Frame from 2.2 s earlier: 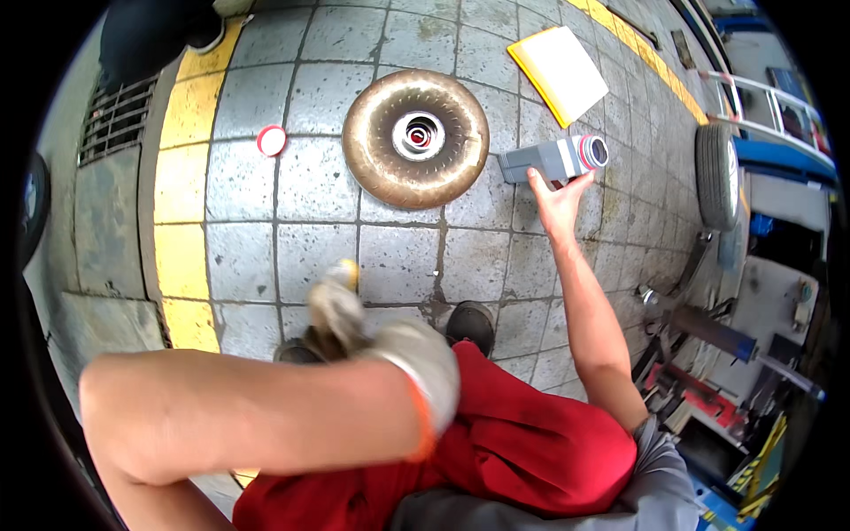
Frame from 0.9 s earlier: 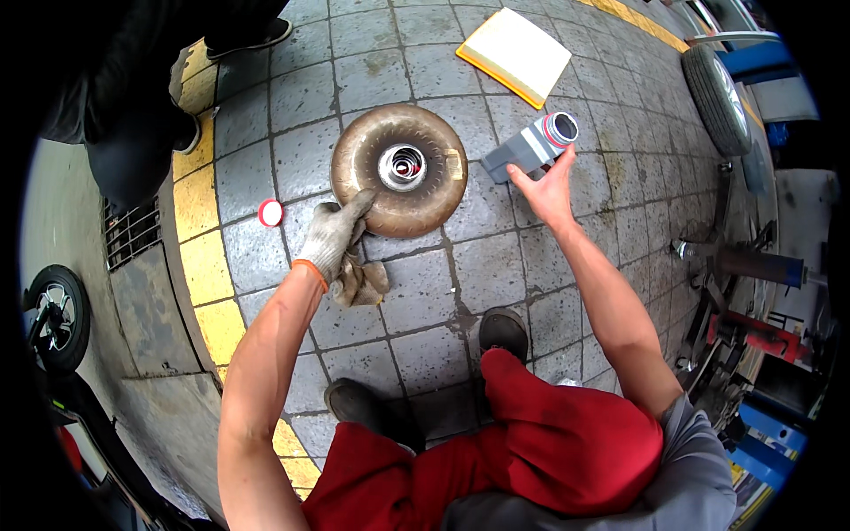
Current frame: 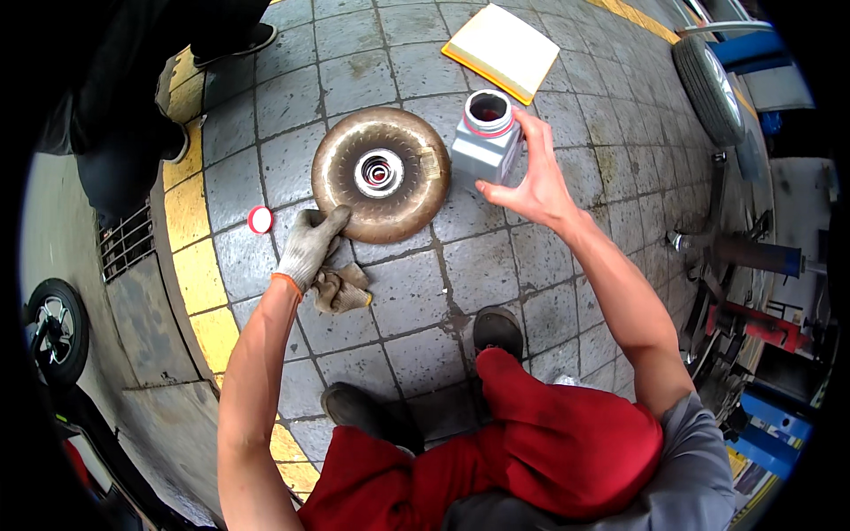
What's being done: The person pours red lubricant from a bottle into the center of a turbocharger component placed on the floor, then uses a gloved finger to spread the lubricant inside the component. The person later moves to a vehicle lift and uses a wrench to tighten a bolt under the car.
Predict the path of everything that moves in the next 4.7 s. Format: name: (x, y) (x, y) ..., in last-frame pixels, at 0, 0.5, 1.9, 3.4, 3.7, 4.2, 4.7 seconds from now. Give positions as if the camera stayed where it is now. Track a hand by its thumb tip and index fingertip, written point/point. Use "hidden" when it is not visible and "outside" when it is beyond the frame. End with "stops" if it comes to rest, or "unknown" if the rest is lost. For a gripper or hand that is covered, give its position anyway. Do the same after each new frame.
gray ATF fluid bottle: (486, 142) (445, 185) (445, 179) (440, 169) (447, 168) (470, 156) (530, 134)
right hand: (484, 186)/(514, 105) (472, 223)/(449, 146) (475, 213)/(441, 142) (460, 211)/(448, 124) (464, 212)/(457, 122) (476, 202)/(495, 108) (512, 153)/(569, 120)

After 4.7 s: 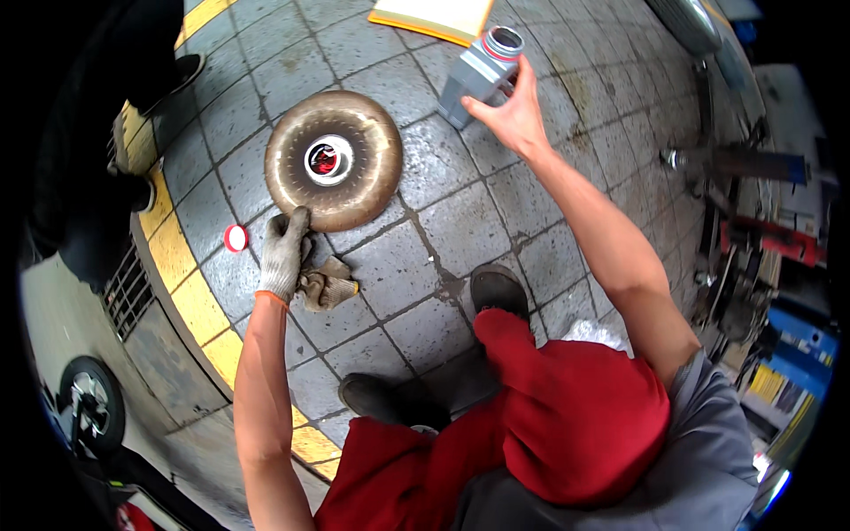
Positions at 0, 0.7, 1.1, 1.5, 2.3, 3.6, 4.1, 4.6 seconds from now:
gray ATF fluid bottle: (479, 77) (487, 83) (486, 83) (485, 82) (485, 82) (478, 82) (495, 83) (499, 80)
dirty glove rag: (327, 284) (329, 286) (344, 297) (381, 324) (325, 327) (324, 330) (335, 328) (349, 319)
left hand: (304, 208)/(299, 218) (318, 215)/(277, 203) (342, 237)/(290, 217) (411, 284)/(392, 270) (329, 255)/(327, 259) (323, 258)/(323, 265) (334, 250)/(330, 257) (341, 248)/(339, 251)
right hand: (464, 102)/(519, 52) (468, 106)/(525, 62) (467, 107)/(525, 62) (467, 109)/(523, 63) (466, 110)/(524, 63) (458, 111)/(514, 63) (477, 105)/(531, 63) (483, 95)/(533, 56)

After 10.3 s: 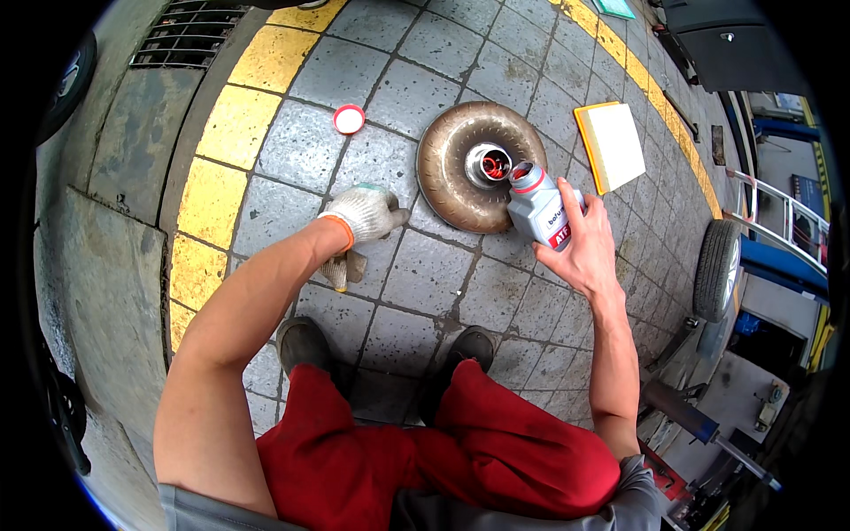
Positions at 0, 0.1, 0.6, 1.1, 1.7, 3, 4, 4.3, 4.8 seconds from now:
gray ATF fluid bottle: (541, 207) (540, 206) (539, 207) (542, 205) (544, 206) (548, 202) (594, 215) (589, 228) (590, 228)
right hand: (546, 247)/(563, 180) (546, 246)/(563, 180) (546, 246)/(562, 179) (547, 246)/(564, 177) (548, 247)/(566, 176) (543, 243)/(577, 175) (576, 225)/(627, 213) (571, 231)/(620, 233) (571, 231)/(619, 236)

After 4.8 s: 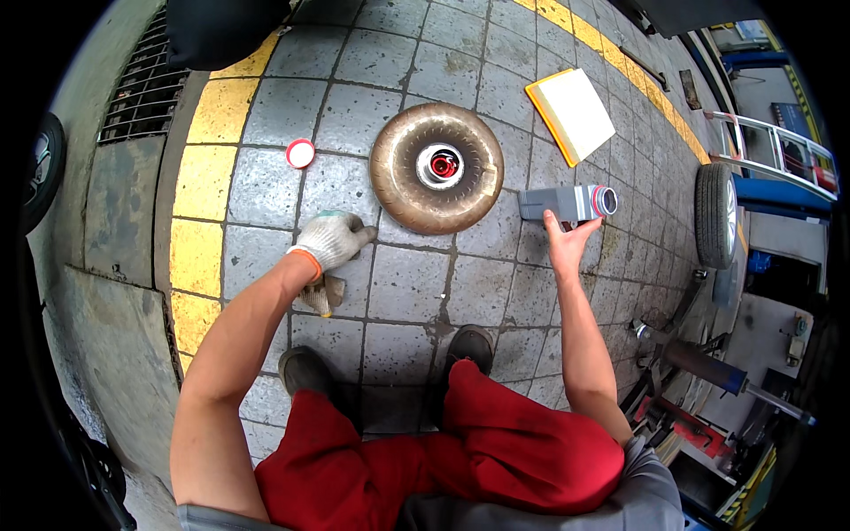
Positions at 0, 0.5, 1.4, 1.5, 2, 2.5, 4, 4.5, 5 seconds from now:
dirty glove rag: (323, 293) (323, 292) (383, 315) (418, 329) (412, 348) (352, 333) (332, 263) (327, 258) (325, 260)
left hand: (375, 230)/(357, 231) (375, 230)/(357, 232) (492, 387)/(466, 376) (504, 420)/(483, 407) (475, 452)/(466, 438) (446, 436)/(444, 426) (396, 315)/(381, 303) (400, 290)/(381, 287) (402, 286)/(383, 283)

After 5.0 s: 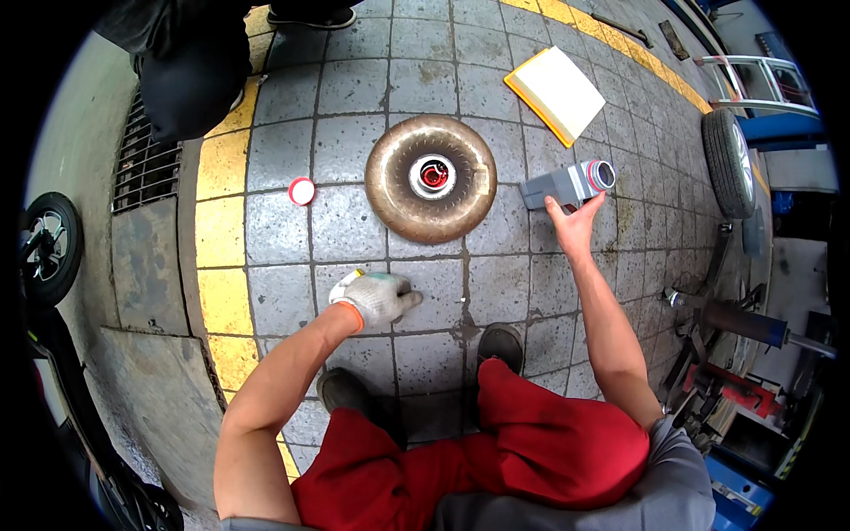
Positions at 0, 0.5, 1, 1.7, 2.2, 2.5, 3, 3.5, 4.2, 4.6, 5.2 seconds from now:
dirty glove rag: (344, 284) (368, 285) (371, 284) (373, 284) (374, 284) (374, 283) (373, 283) (374, 284) (374, 265) (372, 263) (379, 261)
left hand: (420, 297)/(404, 297) (397, 219)/(394, 241) (399, 214)/(395, 238) (397, 216)/(392, 238) (399, 215)/(393, 237) (397, 216)/(392, 238) (396, 216)/(392, 239) (398, 217)/(388, 233) (396, 191)/(385, 204) (395, 188)/(380, 200) (403, 186)/(384, 204)

